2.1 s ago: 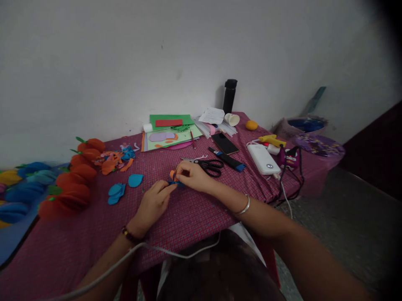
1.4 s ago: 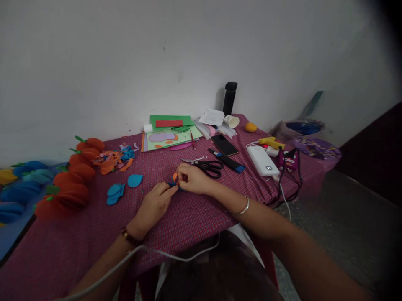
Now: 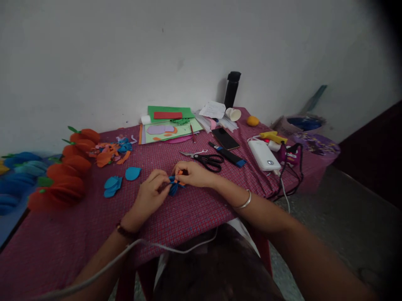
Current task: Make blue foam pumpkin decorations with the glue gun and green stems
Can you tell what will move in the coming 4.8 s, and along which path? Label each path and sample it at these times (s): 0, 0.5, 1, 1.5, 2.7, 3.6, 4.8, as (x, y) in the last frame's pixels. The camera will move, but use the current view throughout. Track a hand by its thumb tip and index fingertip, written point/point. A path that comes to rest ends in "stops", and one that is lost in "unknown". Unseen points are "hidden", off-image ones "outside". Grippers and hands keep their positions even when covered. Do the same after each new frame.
blue foam pumpkin: (173, 186) (173, 185) (172, 183) (175, 182) (169, 181) (171, 178) (169, 175)
left hand: (169, 184)/(171, 185) (168, 188)/(176, 185) (168, 182)/(170, 184) (168, 183)/(171, 186) (163, 181)/(165, 184) (165, 180)/(167, 180) (166, 177)/(165, 172)
right hand: (177, 178)/(178, 179) (177, 178)/(177, 179) (176, 179)/(175, 182) (175, 174)/(176, 175) (178, 179)/(178, 182) (175, 172)/(179, 172) (174, 172)/(178, 171)

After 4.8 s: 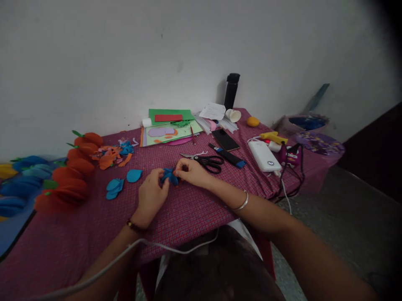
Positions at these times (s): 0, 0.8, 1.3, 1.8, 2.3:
left hand: (166, 179)/(165, 174) (167, 179)/(169, 177) (171, 179)/(169, 184) (171, 179)/(169, 186) (169, 179)/(165, 187)

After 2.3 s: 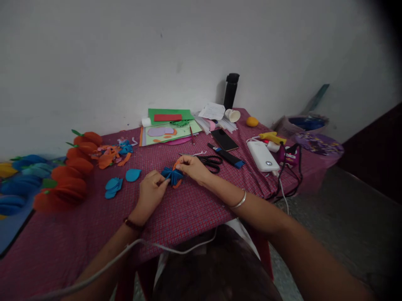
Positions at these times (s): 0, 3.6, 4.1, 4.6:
blue foam pumpkin: (172, 176) hidden hidden (153, 157)
right hand: (175, 167)/(177, 168) (188, 124)/(183, 126) (185, 119)/(186, 119) (174, 115)/(174, 115)

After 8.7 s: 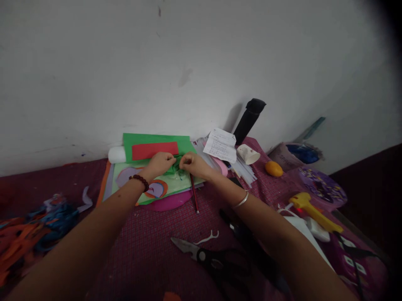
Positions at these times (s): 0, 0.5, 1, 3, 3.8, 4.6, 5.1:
green foam leaf piece: hidden hidden hidden hidden (136, 237) outside outside
left hand: (175, 159)/(171, 166) (176, 157)/(174, 163) (174, 151)/(172, 158) unknown
right hand: (181, 166)/(180, 169) (184, 172)/(178, 174) (181, 167)/(180, 168) (168, 170)/(171, 169) (131, 251)/(130, 220) outside outside

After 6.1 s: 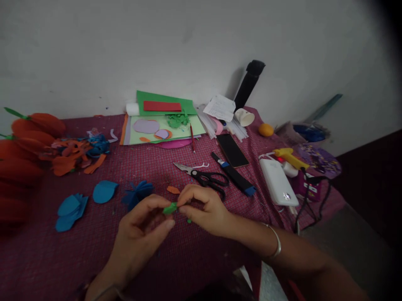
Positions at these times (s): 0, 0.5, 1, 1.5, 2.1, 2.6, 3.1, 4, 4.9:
black-handled scissors: (202, 176) (202, 176) (202, 176) (202, 176) (201, 177) (179, 185) (170, 206) stops
green foam leaf piece: (170, 208) (173, 209) (173, 207) (177, 237) (141, 197) (124, 195) (128, 196) (125, 198) (127, 194)
left hand: (173, 217)/(171, 210) (170, 215)/(168, 217) (174, 211)/(172, 212) (179, 229)/(183, 233) (149, 199)/(144, 200) (131, 196)/(130, 197) (134, 196)/(133, 200) (134, 195)/(130, 201) (135, 193)/(138, 199)
right hand: (179, 208)/(180, 211) (179, 207)/(185, 206) (180, 204)/(185, 201) (178, 222)/(173, 225) (214, 187)/(207, 179) (195, 212)/(171, 182) (184, 234)/(162, 201) (177, 234)/(162, 203) (176, 231)/(162, 203)

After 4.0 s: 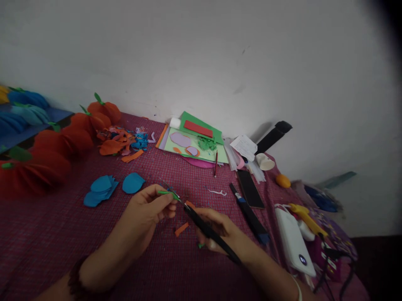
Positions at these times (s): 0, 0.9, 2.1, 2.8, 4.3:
left hand: (179, 196)/(170, 200) (182, 194)/(176, 201) (178, 202)/(175, 206) stops

